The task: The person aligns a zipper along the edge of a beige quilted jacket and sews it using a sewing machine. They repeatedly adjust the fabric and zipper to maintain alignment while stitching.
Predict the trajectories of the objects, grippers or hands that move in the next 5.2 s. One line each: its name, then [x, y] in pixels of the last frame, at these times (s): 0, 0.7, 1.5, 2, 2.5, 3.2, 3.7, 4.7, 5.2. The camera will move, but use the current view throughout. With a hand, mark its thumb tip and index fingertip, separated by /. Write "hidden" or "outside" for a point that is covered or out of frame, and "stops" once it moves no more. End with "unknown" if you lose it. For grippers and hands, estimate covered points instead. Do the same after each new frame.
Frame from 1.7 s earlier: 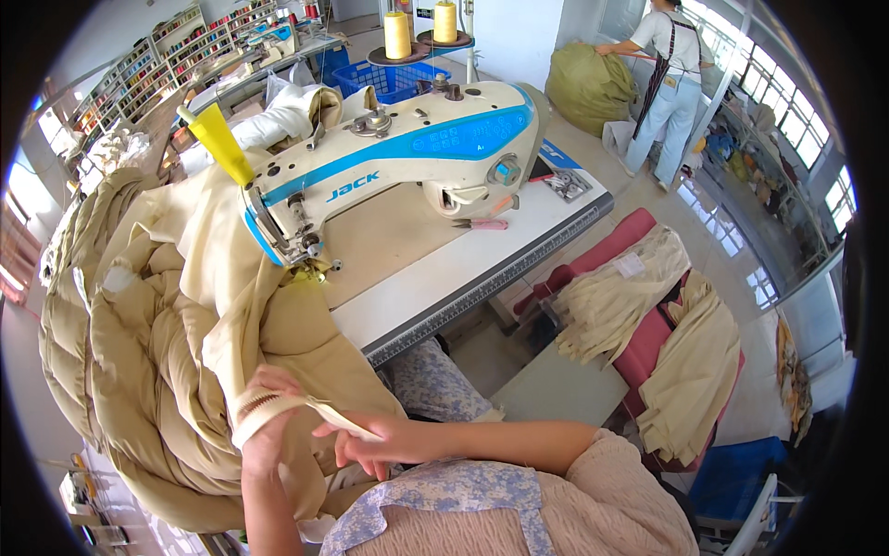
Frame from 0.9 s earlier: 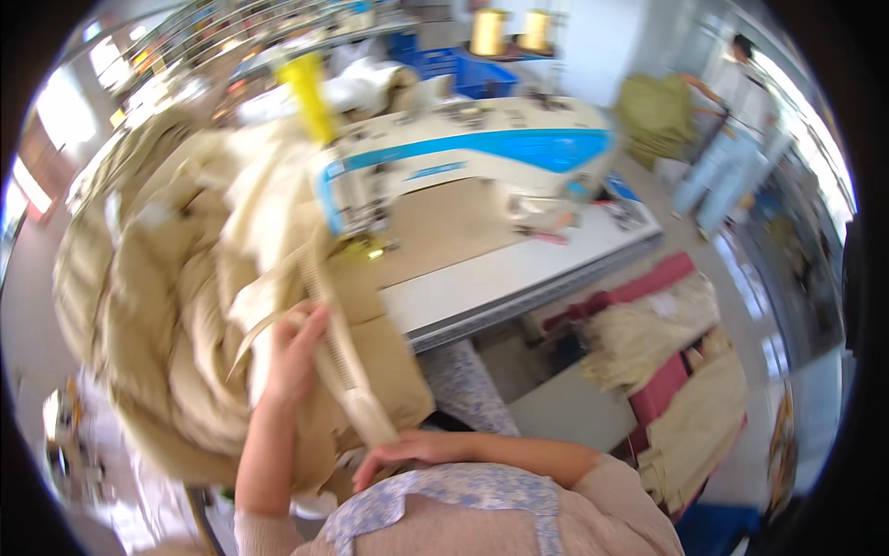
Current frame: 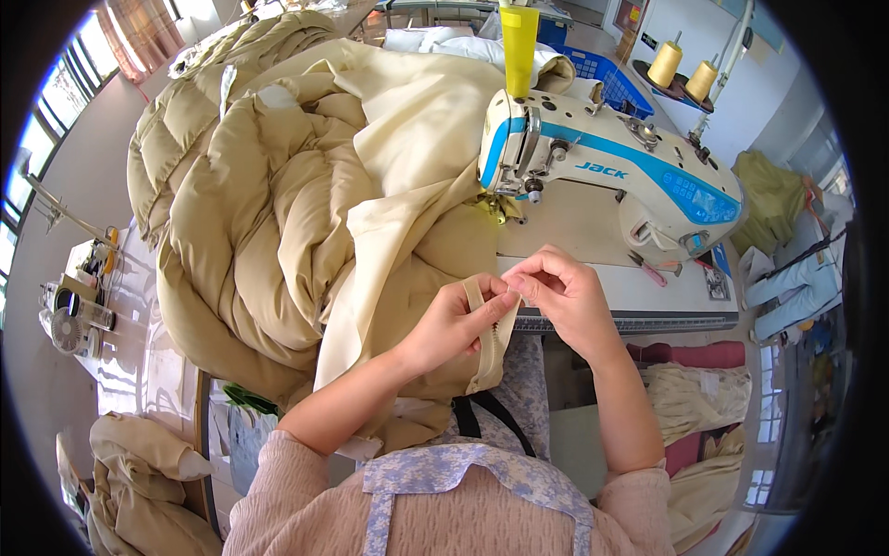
cream zipper: [493, 341] [488, 339] [488, 341] [466, 342] [465, 313] [482, 305] [490, 298] stops
beige quilted jacket with lining: [326, 229] [326, 229] [326, 229] [326, 229] [341, 217] [344, 220] [349, 220] stops
left hand: [512, 295]/[513, 307] [500, 288]/[507, 304] [499, 296]/[507, 311] [474, 317]/[468, 336] [473, 263]/[476, 253] [467, 264]/[484, 243] [477, 266]/[488, 239] [471, 265]/[488, 229] [481, 260]/[492, 225]
right hand: [511, 281]/[511, 279] [516, 297]/[518, 282] [515, 286]/[518, 286] [490, 236]/[494, 237] [492, 228]/[500, 230] [498, 238]/[505, 237] [499, 240]/[507, 233] [500, 236]/[505, 237] [505, 226]/[512, 224]

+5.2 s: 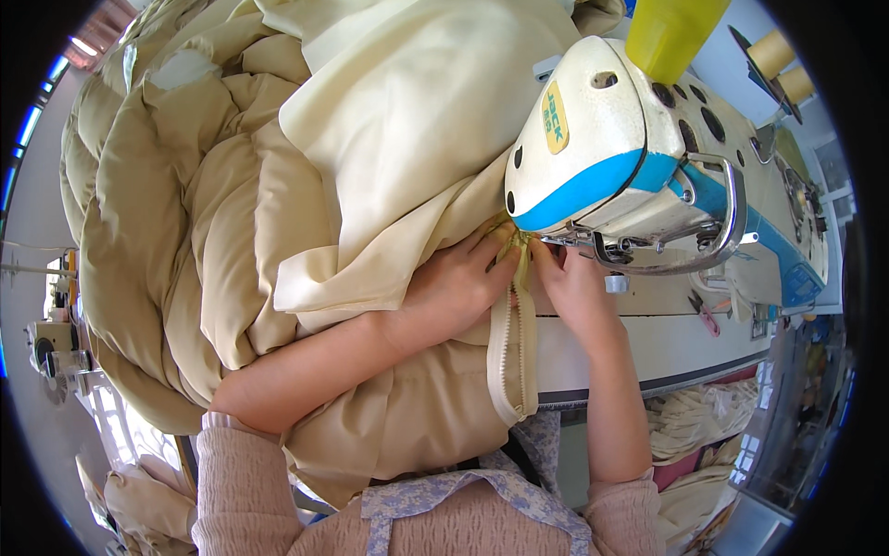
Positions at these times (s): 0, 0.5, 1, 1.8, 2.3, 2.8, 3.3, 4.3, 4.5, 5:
cream zipper: [514, 354] [513, 355] [511, 353] [514, 351] [513, 360] [480, 355] [480, 340] [477, 344] [487, 341] [498, 352]
beige quilted jacket with lining: [308, 229] [310, 229] [318, 237] [308, 242] [308, 230] [308, 212] [303, 181] [295, 240] [294, 230] [302, 229]
left hand: [497, 297]/[518, 249] [498, 300]/[522, 252] [497, 291]/[522, 245] [507, 289]/[523, 254] [497, 302]/[518, 275] [469, 314]/[499, 302] [466, 307]/[493, 296] [465, 274]/[491, 249] [487, 292]/[506, 267] [499, 323]/[512, 292]
right hand: [534, 240]/[544, 234] [537, 243]/[543, 239] [533, 235]/[542, 226] [535, 231]/[555, 248] [518, 379]/[543, 376] [739, 318]/[726, 330] [754, 286]/[732, 288] [499, 344]/[487, 315] [501, 360]/[492, 324] [509, 366]/[505, 331]

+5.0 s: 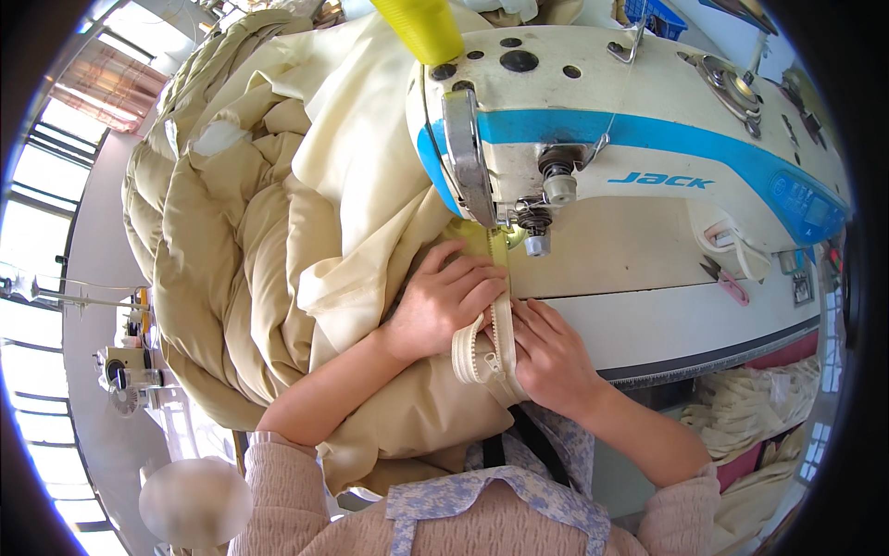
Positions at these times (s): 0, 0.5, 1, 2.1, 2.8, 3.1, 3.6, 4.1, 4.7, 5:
cream zipper: [493, 341] [497, 326] [494, 333] [488, 318] [494, 324] [489, 330] [496, 346] stops
left hand: [491, 313]/[497, 283] [487, 288]/[494, 270] [488, 290]/[493, 276] [474, 312]/[475, 290] [482, 299]/[501, 261] [465, 319]/[485, 292] [466, 328]/[493, 296] [454, 323]/[483, 280] [444, 324]/[468, 282] [475, 319]/[495, 289]
right hand: [509, 355]/[499, 321] [510, 333]/[499, 302] [513, 337]/[501, 308] [515, 273]/[512, 248] [518, 348]/[514, 334] [514, 347]/[507, 328] [515, 337]/[500, 319] [512, 336]/[500, 318] [514, 342]/[505, 328] [521, 362]/[517, 352]

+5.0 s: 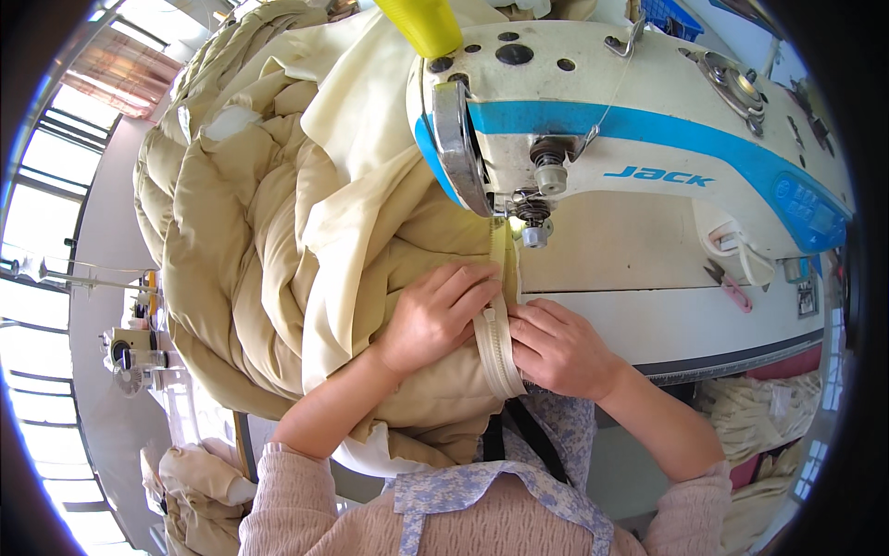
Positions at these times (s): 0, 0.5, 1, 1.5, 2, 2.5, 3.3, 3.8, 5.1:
cream zipper: [496, 331] [498, 326] [502, 325] [478, 311] [498, 319] [472, 323] [473, 331] [489, 333] [504, 320]
left hand: [476, 309]/[496, 281] [484, 300]/[499, 274] [484, 297]/[501, 274] [474, 256]/[478, 238] [485, 275]/[498, 252] [401, 233]/[394, 201] [464, 296]/[483, 261] [481, 306]/[500, 281] [490, 293]/[507, 268]
right hand: [519, 354]/[516, 345] [517, 357]/[507, 338] [517, 357]/[501, 335] [510, 340]/[494, 315] [509, 332]/[495, 309] [488, 383]/[458, 361] [506, 376]/[496, 359] [510, 383]/[505, 370] [507, 356]/[484, 338]

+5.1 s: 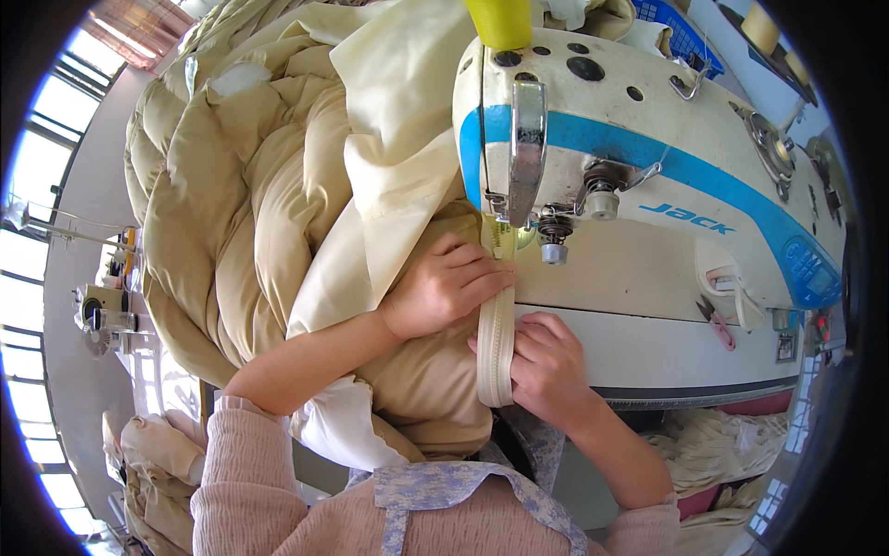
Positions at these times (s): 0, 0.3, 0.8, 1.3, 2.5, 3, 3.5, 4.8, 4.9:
cream zipper: [496, 327] [497, 325] [522, 323] [533, 313] [534, 335] [525, 341] [514, 342] [500, 373] [487, 384]
beige quilted jacket with lining: [333, 222] [328, 222] [317, 226] [311, 221] [318, 250] [297, 258] [308, 262] [320, 265] [319, 264]
left hand: [484, 297]/[507, 274] [485, 283]/[507, 264] [497, 246]/[497, 219] [504, 238]/[497, 226] [432, 218]/[425, 177] [210, 298]/[206, 289] [146, 152]/[150, 151] [420, 339]/[426, 280] [464, 368]/[493, 318]
right hand: [494, 362]/[474, 342] [497, 347]/[481, 329] [512, 282]/[522, 243] [526, 265]/[516, 243] [557, 377]/[521, 364] [492, 402]/[472, 426] [446, 420]/[444, 416] [450, 474]/[464, 452] [435, 483]/[449, 457]

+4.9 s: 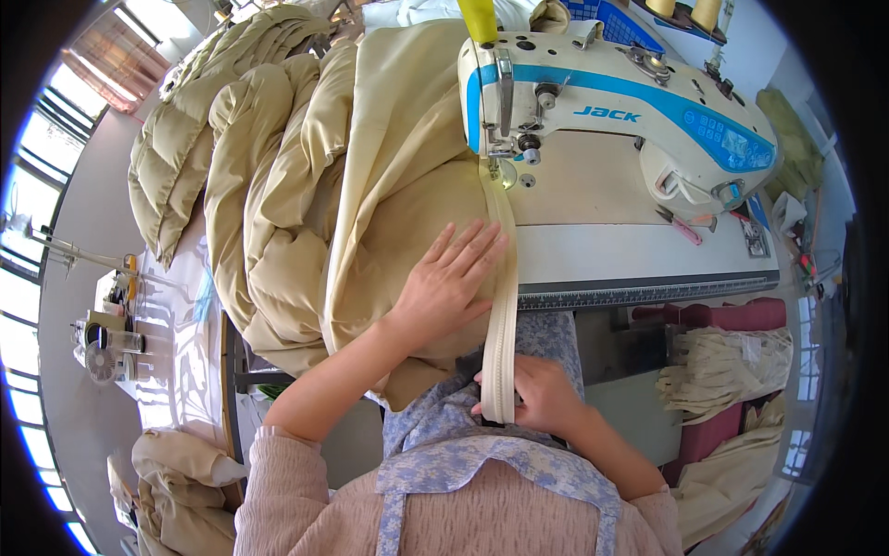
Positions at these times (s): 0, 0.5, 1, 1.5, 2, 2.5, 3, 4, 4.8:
cream zipper: [504, 299] [468, 251] [500, 278] [499, 273] [493, 270] [495, 269] [486, 253] [490, 255] [455, 284]
beige quilted jacket with lining: [354, 215] [357, 199] [370, 195] [370, 191] [362, 197] [360, 199] [360, 193] [363, 187] [372, 198]
left hand: [481, 294]/[498, 237] [454, 204]/[475, 177] [487, 271]/[498, 248] [486, 270]/[496, 248] [491, 255]/[502, 225] [488, 243]/[496, 222] [484, 221]/[497, 199] [483, 229]/[492, 215] [466, 223]/[473, 210]
right hand: [476, 409]/[485, 377] [490, 296]/[478, 275] [509, 303]/[497, 290] [509, 326]/[503, 311] [510, 323]/[504, 314] [507, 322]/[505, 315] [498, 296]/[495, 286] [494, 316]/[474, 300] [498, 349]/[482, 336]

